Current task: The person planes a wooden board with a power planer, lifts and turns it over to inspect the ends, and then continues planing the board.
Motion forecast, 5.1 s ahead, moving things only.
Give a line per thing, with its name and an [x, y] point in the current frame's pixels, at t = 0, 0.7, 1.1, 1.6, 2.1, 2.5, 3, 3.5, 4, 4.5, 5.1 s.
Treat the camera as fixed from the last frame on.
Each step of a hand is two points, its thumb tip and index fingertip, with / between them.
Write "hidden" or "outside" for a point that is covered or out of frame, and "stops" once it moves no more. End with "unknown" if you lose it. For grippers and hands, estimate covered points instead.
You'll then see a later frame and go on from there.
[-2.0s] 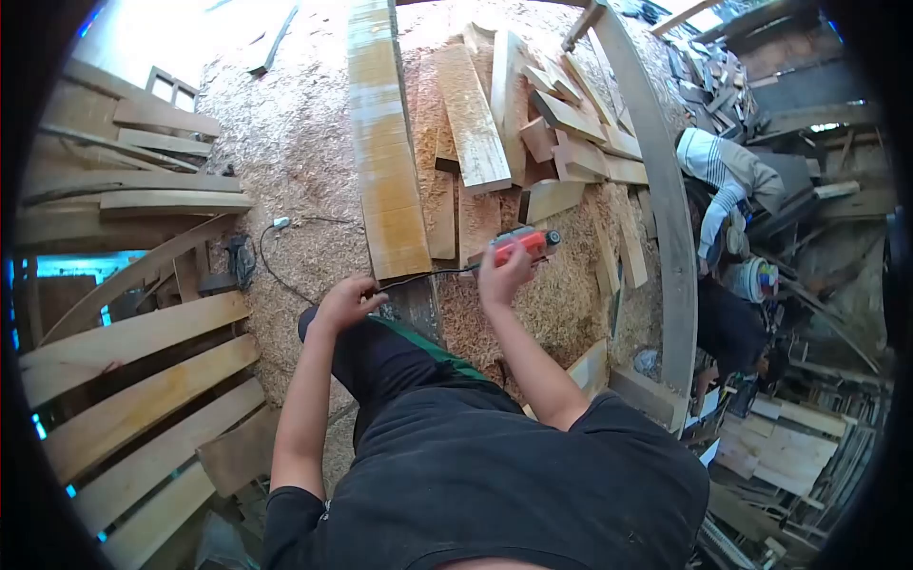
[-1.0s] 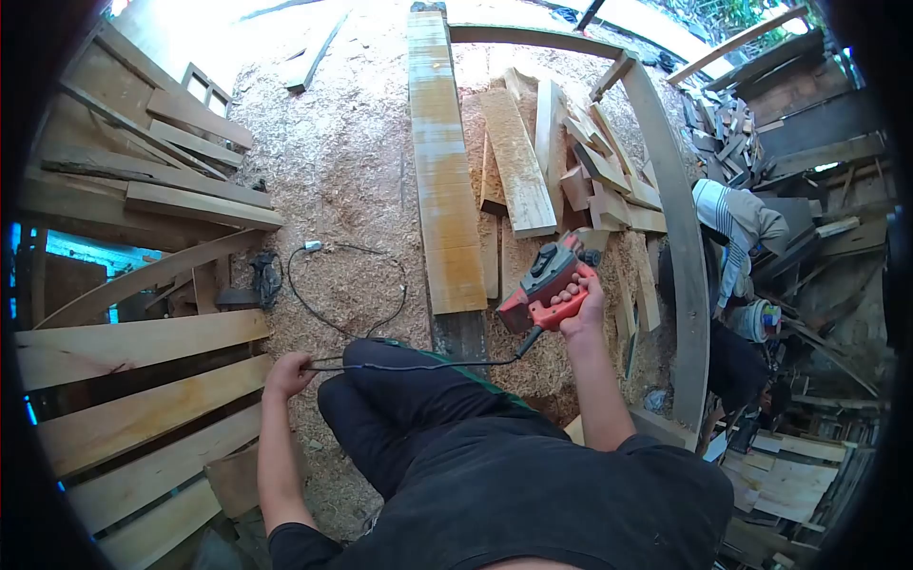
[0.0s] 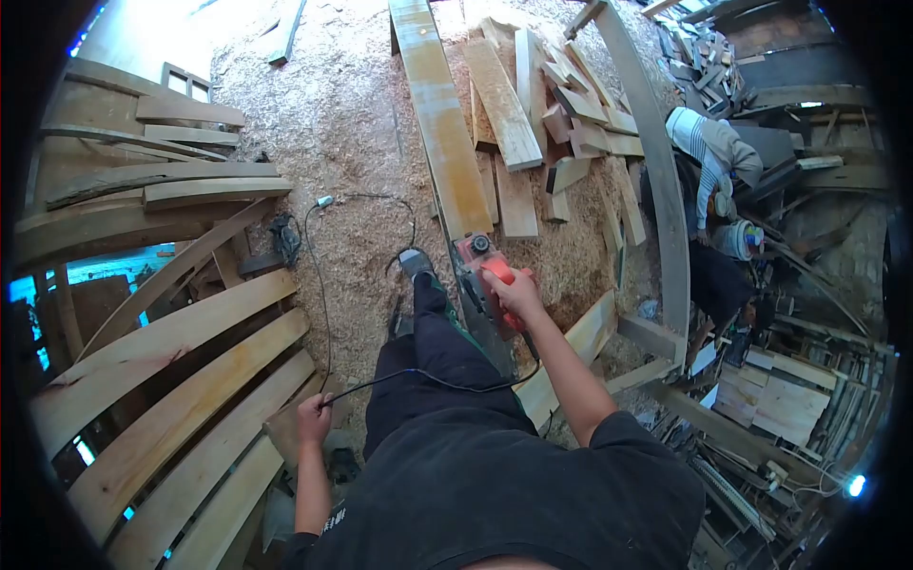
red power planer: [489, 278] [469, 276] [463, 255] [453, 210] [440, 161] [424, 110] [405, 50] [396, 15] outside outside [410, 6]
black power cord: [407, 372] [385, 357] [380, 333] [375, 297] [351, 245] [331, 182] [318, 91] [314, 42] [313, 10] outside [295, 3]
left hand: [331, 396]/[321, 409] [322, 415]/[313, 427] [318, 396]/[310, 407] [303, 355]/[294, 368] [286, 310]/[277, 323] [266, 233]/[256, 248] [246, 124]/[234, 134] [251, 72]/[238, 81] [261, 30]/[247, 39] [264, 13]/[253, 23] [240, 21]/[233, 35]
right hand: [489, 275]/[495, 280] [477, 272]/[471, 289] [471, 257]/[468, 272] [461, 212]/[460, 225] [444, 160]/[446, 172] [426, 107]/[429, 121] [409, 48]/[410, 65] [399, 10]/[401, 24] outside outside outside/[419, 2]

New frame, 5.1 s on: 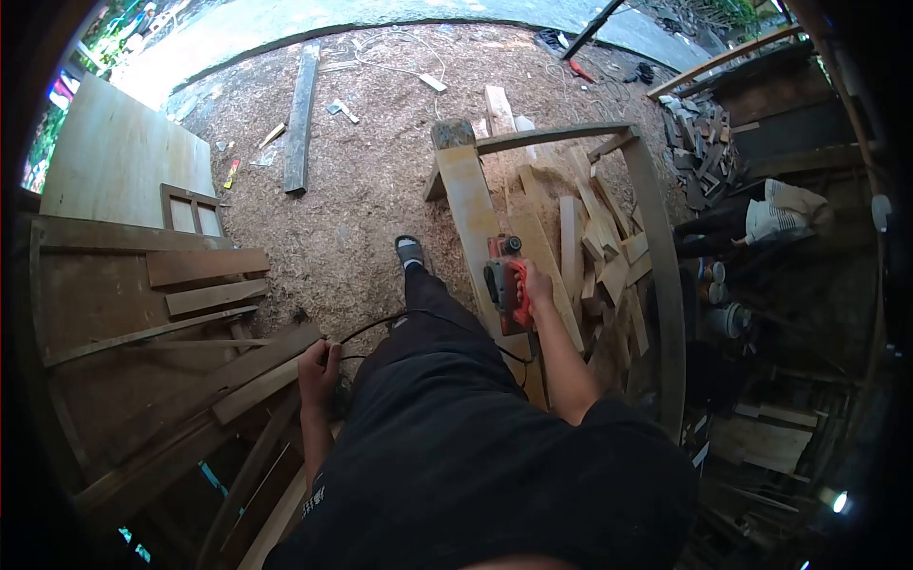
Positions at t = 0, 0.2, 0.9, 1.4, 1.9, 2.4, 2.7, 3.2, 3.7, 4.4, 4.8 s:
red power planer: [509, 282] [533, 336] [570, 436] [564, 450] [558, 433] [552, 397] [543, 362] [529, 309] [516, 254] [499, 180] [490, 156]
black power cord: [399, 315] [425, 368] [534, 483] [544, 497] [542, 487] [521, 448] [495, 407] [474, 344] [452, 267] [442, 163] [425, 151]
left hand: [335, 342]/[330, 357] [370, 384]/[360, 392] [504, 493]/[491, 496] [519, 505]/[507, 507] [519, 498]/[506, 501] [494, 458]/[481, 462] [466, 413]/[450, 416] [428, 349]/[413, 352] [407, 261]/[391, 264] [400, 152]/[385, 152] [381, 149]/[366, 152]
right hand: [526, 260]/[518, 276] [549, 316]/[540, 331] [580, 436]/[572, 443] [571, 452]/[564, 455] [566, 435]/[562, 442] [562, 402]/[559, 405] [553, 367]/[549, 371] [541, 311]/[539, 320] [527, 257]/[525, 268] [508, 182]/[509, 195] [499, 156]/[498, 172]

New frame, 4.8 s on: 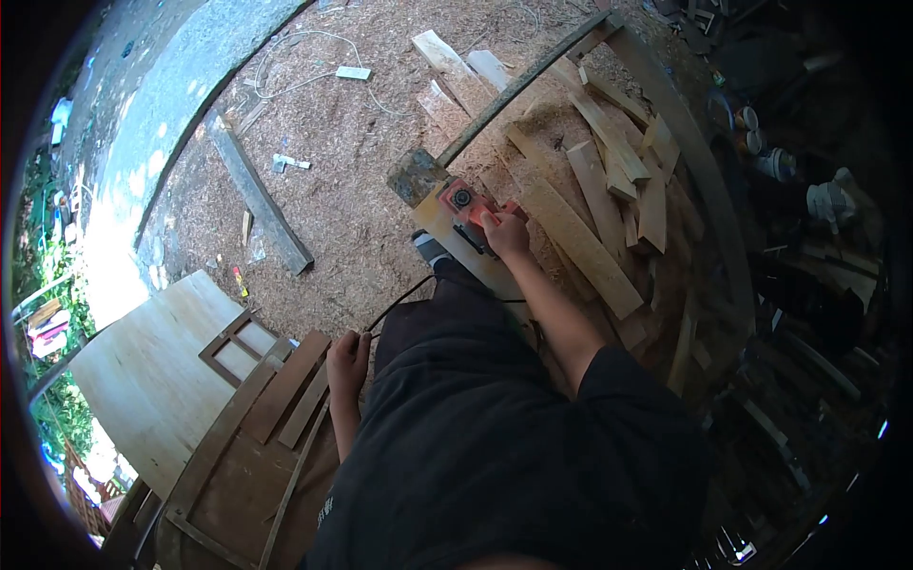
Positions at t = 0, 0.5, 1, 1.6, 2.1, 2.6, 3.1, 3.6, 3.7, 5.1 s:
red power planer: [472, 212] [460, 201] [566, 344] [620, 405] [634, 414] [631, 411] [624, 397] [602, 372] [591, 364] [462, 227]
black power cord: [407, 294] [402, 302] [489, 440] [579, 481] [618, 479] [624, 478] [612, 473] [586, 442] [572, 432] [401, 283]
left hand: [367, 336]/[357, 348] [365, 367]/[359, 380] [451, 461]/[442, 468] [554, 491]/[542, 495] [599, 489]/[588, 494] [608, 488]/[598, 493] [592, 487]/[584, 492] [557, 468]/[548, 475] [542, 456]/[532, 464] [361, 324]/[353, 340]
right hand: [484, 213]/[491, 221] [468, 192]/[473, 206] [578, 327]/[574, 340] [628, 398]/[622, 405] [641, 414]/[639, 416] [640, 413]/[637, 414] [633, 398]/[630, 398] [613, 374]/[610, 372] [603, 365]/[601, 363] [468, 228]/[476, 238]

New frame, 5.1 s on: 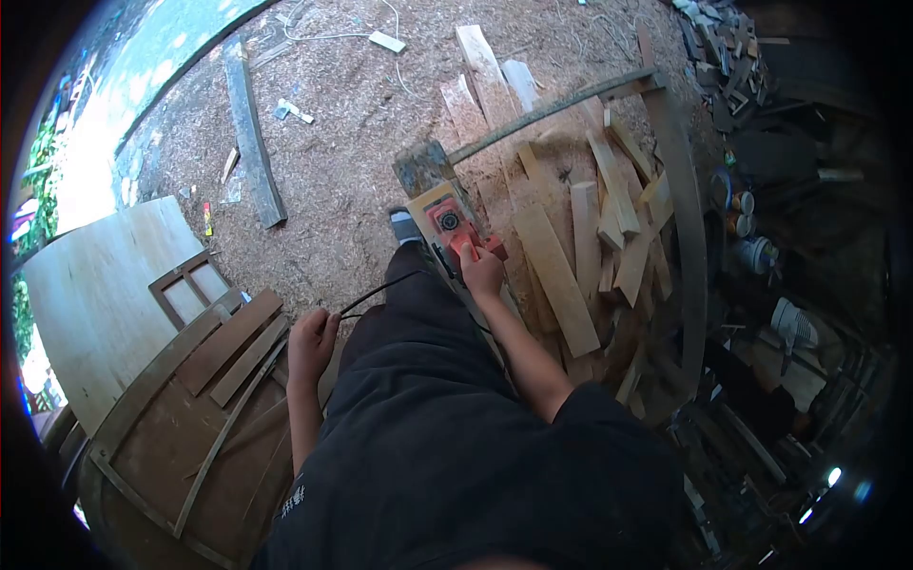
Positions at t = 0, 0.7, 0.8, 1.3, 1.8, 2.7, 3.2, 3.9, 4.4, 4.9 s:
red power planer: [458, 238] [470, 246] [489, 272] [554, 413] [577, 439] [601, 435] [594, 410] [595, 398] [599, 379] [599, 380]
black power cord: [388, 284] [346, 318] [354, 348] [427, 451] [484, 473] [522, 450] [516, 447] [523, 442] stops
left hand: [337, 315]/[324, 329] [303, 357]/[297, 371] [310, 372]/[303, 384] [381, 453]/[369, 456] [452, 476]/[445, 473] [481, 479]/[470, 482] [479, 493]/[472, 494] [501, 498]/[495, 497] [511, 493]/[505, 492] [502, 493]/[497, 494]
right hand: [465, 242]/[469, 252] [484, 217]/[477, 235] [497, 247]/[497, 262] [568, 410]/[566, 415] [592, 434]/[588, 437] [609, 428]/[609, 428] [602, 402]/[601, 400] [605, 389]/[603, 392] [606, 373]/[605, 374] [602, 378]/[604, 373]

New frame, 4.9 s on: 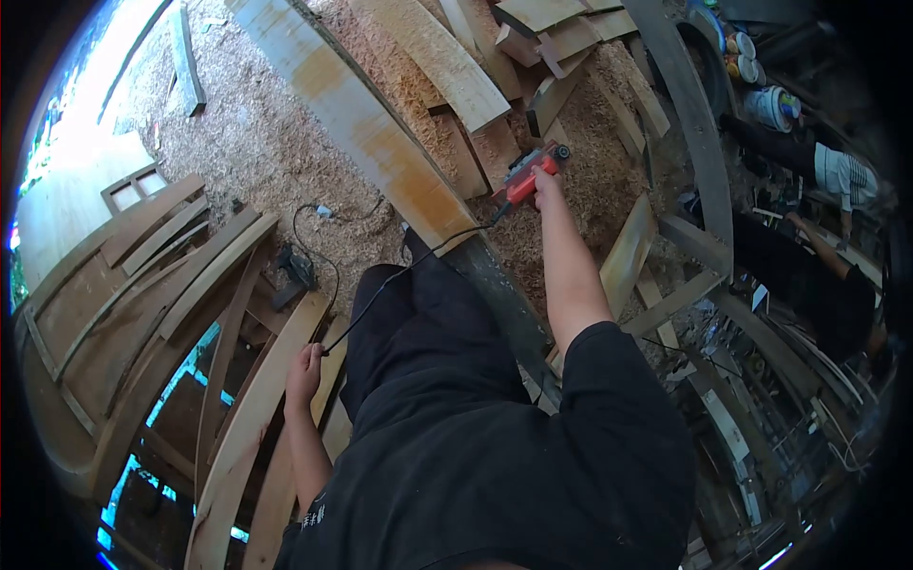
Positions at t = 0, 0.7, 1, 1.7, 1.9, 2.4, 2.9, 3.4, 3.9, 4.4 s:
red power planer: [531, 174] [531, 210] stops
long yellowish wooden board: [357, 118] [357, 118] [355, 120] [336, 146] [284, 154] [161, 95] [158, 97] [151, 106] [132, 142] [124, 158]
black power cord: [395, 275] [406, 281] [434, 257] [287, 313] stops
left hand: [318, 346]/[322, 354] [375, 359]/[370, 361] [423, 289]/[414, 272] [431, 325]/[398, 300] [350, 388]/[327, 363] [128, 475]/[118, 409] [122, 479]/[110, 427] [122, 487]/[116, 438] [128, 460]/[130, 424] [120, 464]/[125, 437]
right hand: [531, 165]/[539, 164] [476, 222]/[480, 206] [462, 236]/[465, 217] [464, 289]/[468, 261] [414, 353]/[419, 310] [152, 544]/[129, 482] [133, 524]/[107, 456] [132, 524]/[106, 462] unknown

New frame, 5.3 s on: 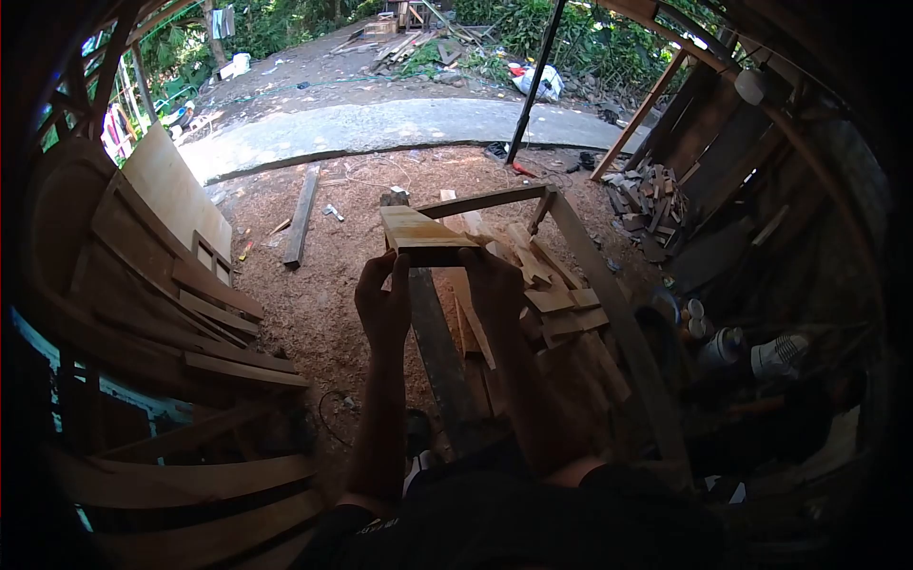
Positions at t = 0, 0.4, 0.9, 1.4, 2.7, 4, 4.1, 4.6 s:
long yellowish wooden board: [419, 231] [430, 233] [437, 231] [432, 230] [439, 256] [433, 277] [438, 279] [433, 305]
left hand: [404, 259]/[400, 258] [421, 259]/[417, 257] [428, 257]/[420, 256] [416, 257]/[411, 258] [419, 297]/[414, 282] [395, 325]/[387, 308] [410, 327]/[410, 308] [409, 357]/[415, 344]
right hand: [463, 251]/[470, 246] [481, 249]/[485, 244] [487, 247]/[488, 241] [476, 248]/[480, 239] [478, 291]/[480, 278] [466, 322]/[470, 306] [472, 324]/[475, 308] [467, 367]/[472, 341]

